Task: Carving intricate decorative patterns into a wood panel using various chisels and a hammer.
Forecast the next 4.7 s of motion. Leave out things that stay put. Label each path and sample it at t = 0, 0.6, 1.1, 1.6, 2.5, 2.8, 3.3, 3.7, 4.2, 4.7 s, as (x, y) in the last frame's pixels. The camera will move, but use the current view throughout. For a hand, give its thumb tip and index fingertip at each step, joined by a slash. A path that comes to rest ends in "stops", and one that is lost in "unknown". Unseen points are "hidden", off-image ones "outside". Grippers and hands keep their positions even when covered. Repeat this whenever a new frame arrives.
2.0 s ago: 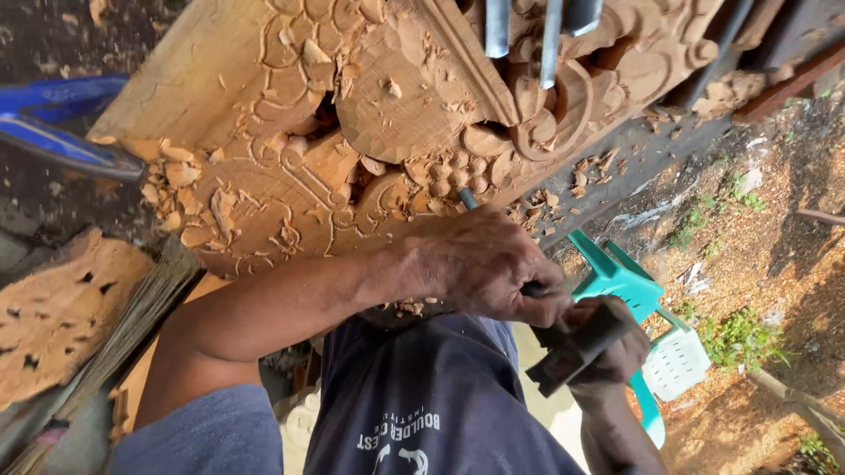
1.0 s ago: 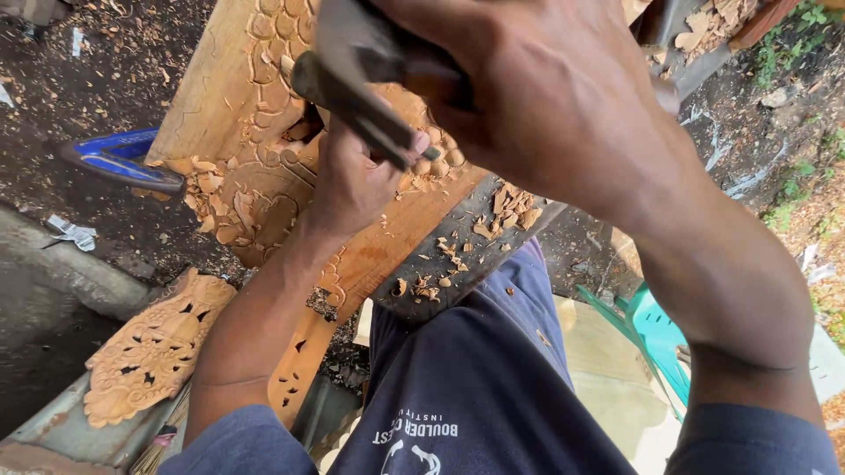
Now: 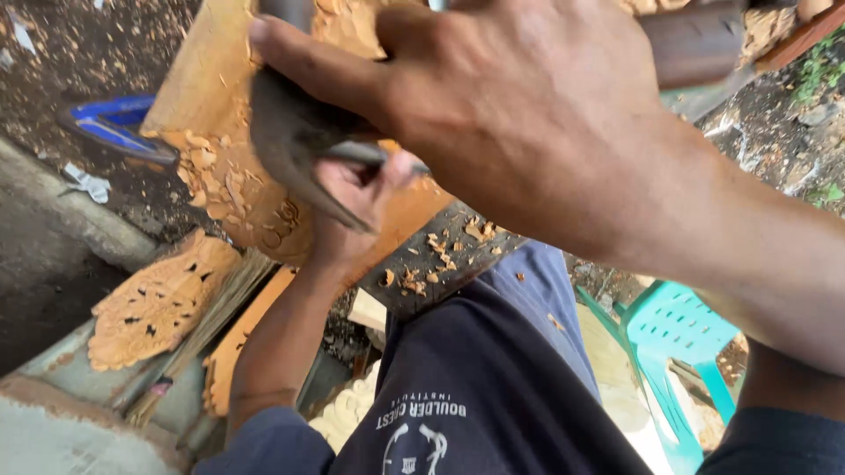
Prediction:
dark metal carving chisel: (367, 156) hidden hidden hidden hidden (224, 196) (498, 281) (394, 32) (451, 182) (413, 146)
claw hammer with dark wooden handle: (409, 92) (345, 135) (327, 140) (305, 190) (268, 222) (276, 167) (647, 270) (607, 306) (594, 306) (615, 271)
left hand: (407, 159)/(408, 172) (381, 226)/(386, 203) (338, 253)/(370, 210) (352, 261)/(376, 217) (340, 230)/(349, 199) (258, 195)/(270, 163) (529, 299)/(523, 265) (412, 60)/(378, 18) (469, 187)/(438, 107) (443, 187)/(435, 165)
right hand: (392, 77)/(282, 18) (273, 176)/(177, 140) (254, 213)/(170, 145) (278, 235)/(278, 230) (235, 257)/(213, 249) (278, 164)/(227, 122) (589, 278)/(602, 257) (568, 307)/(583, 302) (557, 314)/(575, 306) (583, 285)/(641, 218)

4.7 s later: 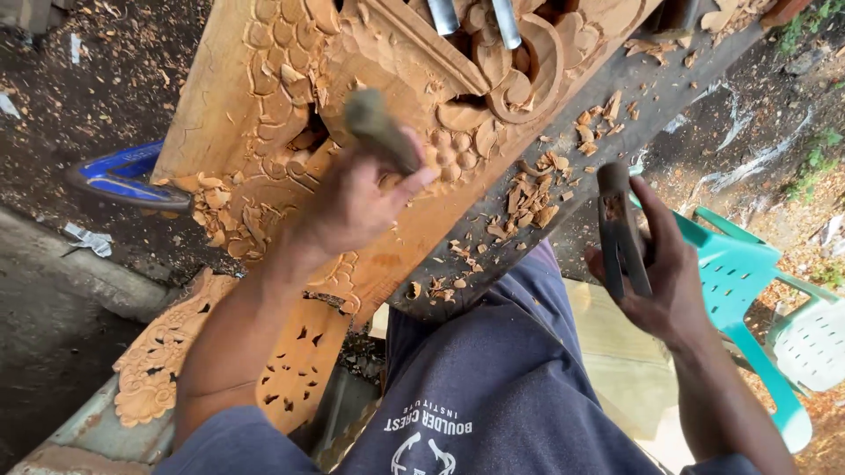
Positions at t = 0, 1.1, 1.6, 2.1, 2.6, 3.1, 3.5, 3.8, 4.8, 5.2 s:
dark metal carving chisel: (387, 137) (491, 123) (383, 106) (404, 112) (398, 124) (317, 161) hidden hidden hidden (415, 239)
claw hammer with dark wooden handle: (621, 237) (595, 103) (551, 107) (490, 87) (413, 60) (374, 95) (371, 116) (384, 120) (342, 76) (516, 135)
left hand: (423, 173)/(412, 153) (491, 176)/(516, 88) (449, 177)/(433, 168) (446, 147)/(424, 120) (452, 158)/(434, 136) (420, 170)/(411, 161) (416, 171)/(412, 162) (419, 165)/(417, 154) (414, 169)/(413, 167) (453, 295)/(448, 273)
right hand: (591, 258)/(638, 179) (597, 123)/(610, 74) (576, 135)/(540, 21) unknown

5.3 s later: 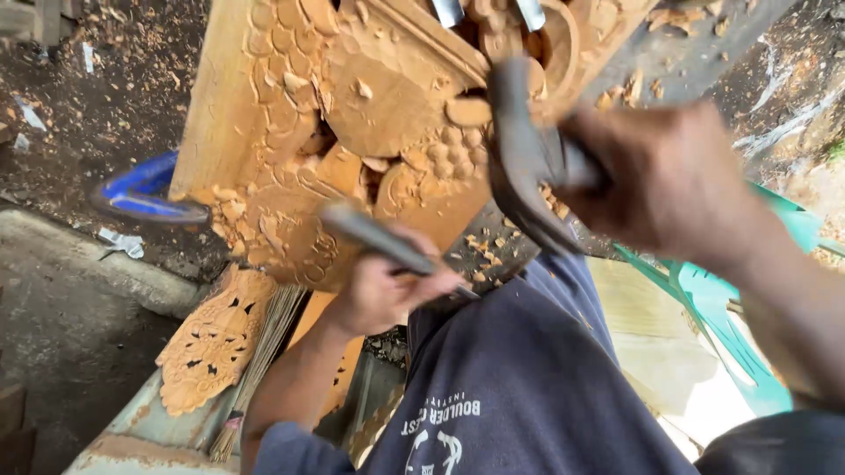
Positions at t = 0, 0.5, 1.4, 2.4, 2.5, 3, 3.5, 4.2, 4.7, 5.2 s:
dark metal carving chisel: (393, 248) (210, 199) (494, 258) (484, 266) (480, 266) (486, 265) (343, 172) (339, 132) (374, 80) (399, 123)
claw hammer with dark wooden handle: (561, 158) (463, 318) (586, 342) (594, 366) (584, 347) (595, 360) (567, 261) (451, 73) (425, 62) (381, 44)
left hand: (437, 277)/(428, 262) (279, 180)/(245, 174) (533, 302)/(501, 279) (519, 304)/(489, 284) (516, 300)/(478, 285) (521, 292)/(487, 282) (397, 161)/(377, 150) (406, 153)/(363, 117) (427, 128)/(399, 81) (438, 146)/(415, 130)
right hand: (558, 190)/(563, 152) (482, 318)/(464, 294) (556, 312)/(583, 322) (552, 325)/(578, 348) (547, 301)/(557, 318) (555, 303)/(574, 327) (547, 269)/(565, 244) (458, 108)/(472, 37) unknown

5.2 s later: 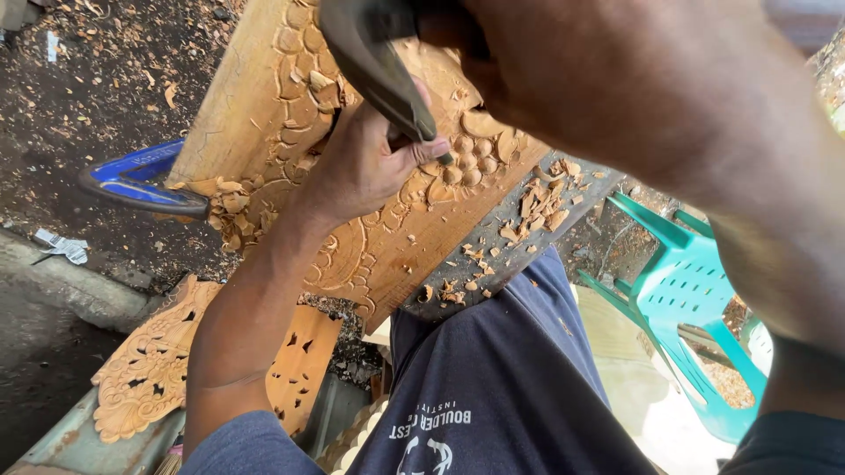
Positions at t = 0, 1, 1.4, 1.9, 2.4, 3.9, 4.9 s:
dark metal carving chisel: (412, 116) hidden hidden (306, 167) hidden hidden (369, 261)
claw hammer with dark wooden handle: (436, 26) (423, 63) (392, 68) (361, 89) (345, 94) (201, 227) (234, 186)
left hand: (448, 143)/(427, 125) (425, 149)/(415, 129) (428, 158)/(418, 155) (422, 167)/(415, 158) (434, 186)/(423, 172) (385, 229)/(367, 226) (412, 238)/(387, 227)
right hand: (442, 22)/(464, 12) (352, 51)/outside (375, 74)/(292, 26) (323, 97)/(188, 25) (291, 125)/(263, 92) (220, 233)/(135, 236) (221, 203)/(148, 210)

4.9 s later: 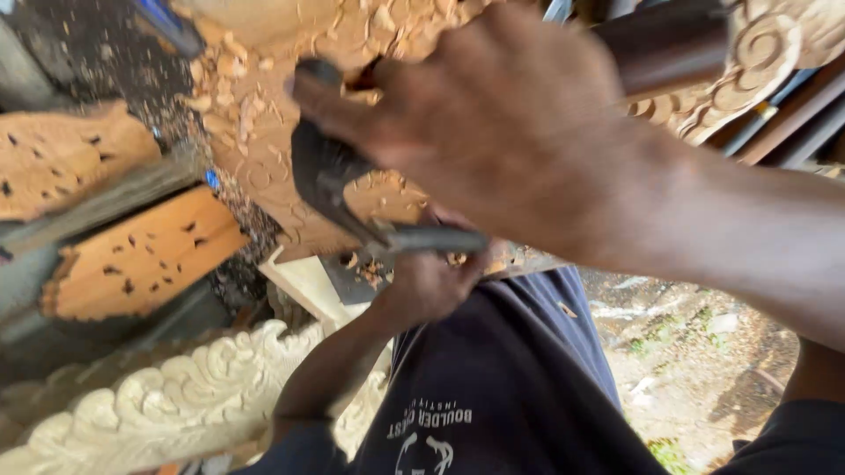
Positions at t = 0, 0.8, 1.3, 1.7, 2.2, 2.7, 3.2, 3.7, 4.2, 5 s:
dark metal carving chisel: (429, 239) (398, 160) (385, 149) (368, 134) (570, 187) (572, 247) (573, 235) (579, 248) (569, 234) (559, 235)
claw hammer with dark wooden handle: (449, 112) (211, 173) (342, 121) (692, 272) (624, 355) (604, 365) (635, 387) (652, 376) (672, 389) (628, 380)
left hand: (485, 244)/(466, 219) (404, 193)/(402, 186) (385, 179)/(382, 160) (421, 156)/(389, 131) (570, 211)/(562, 180) (600, 315)/(573, 275) (610, 282)/(575, 262) (606, 316)/(607, 268) (605, 290)/(598, 254) (593, 288)/(576, 258)
right hand: (421, 118)/(339, 68) (176, 192)/(164, 181) (329, 144)/(258, 113) (640, 278)/(681, 204) (582, 354)/(601, 342) (564, 335)/(580, 338) (592, 334)/(620, 336) (606, 332)/(627, 338) (618, 340)/(635, 352) (591, 327)/(624, 333)

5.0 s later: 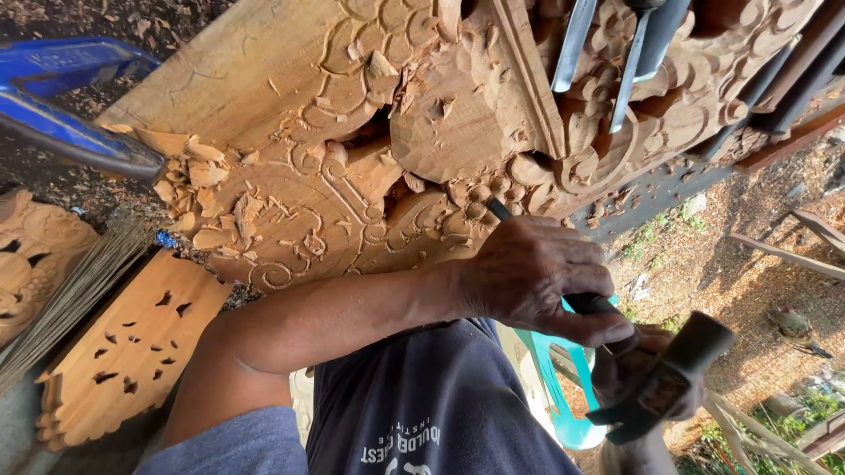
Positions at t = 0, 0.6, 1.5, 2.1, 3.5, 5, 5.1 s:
dark metal carving chisel: (565, 277) (548, 256) (550, 263) (561, 268) (581, 254) (598, 242) (601, 239)
claw hammer with dark wooden handle: (660, 383) (675, 363) (661, 399) (646, 420) (703, 353) (741, 344) (753, 344)
left hand: (623, 339)/(591, 297) (610, 326)/(566, 277) (603, 338)/(560, 290) (617, 348)/(568, 297) (650, 318)/(614, 270) (661, 304)/(640, 248) (663, 300)/(645, 247)
right hand: (608, 333)/(643, 331) (613, 326)/(629, 333) (599, 345)/(627, 346) (603, 341)/(635, 360) (643, 319)/(757, 307) (667, 310)/(800, 297) (668, 303)/(764, 287)

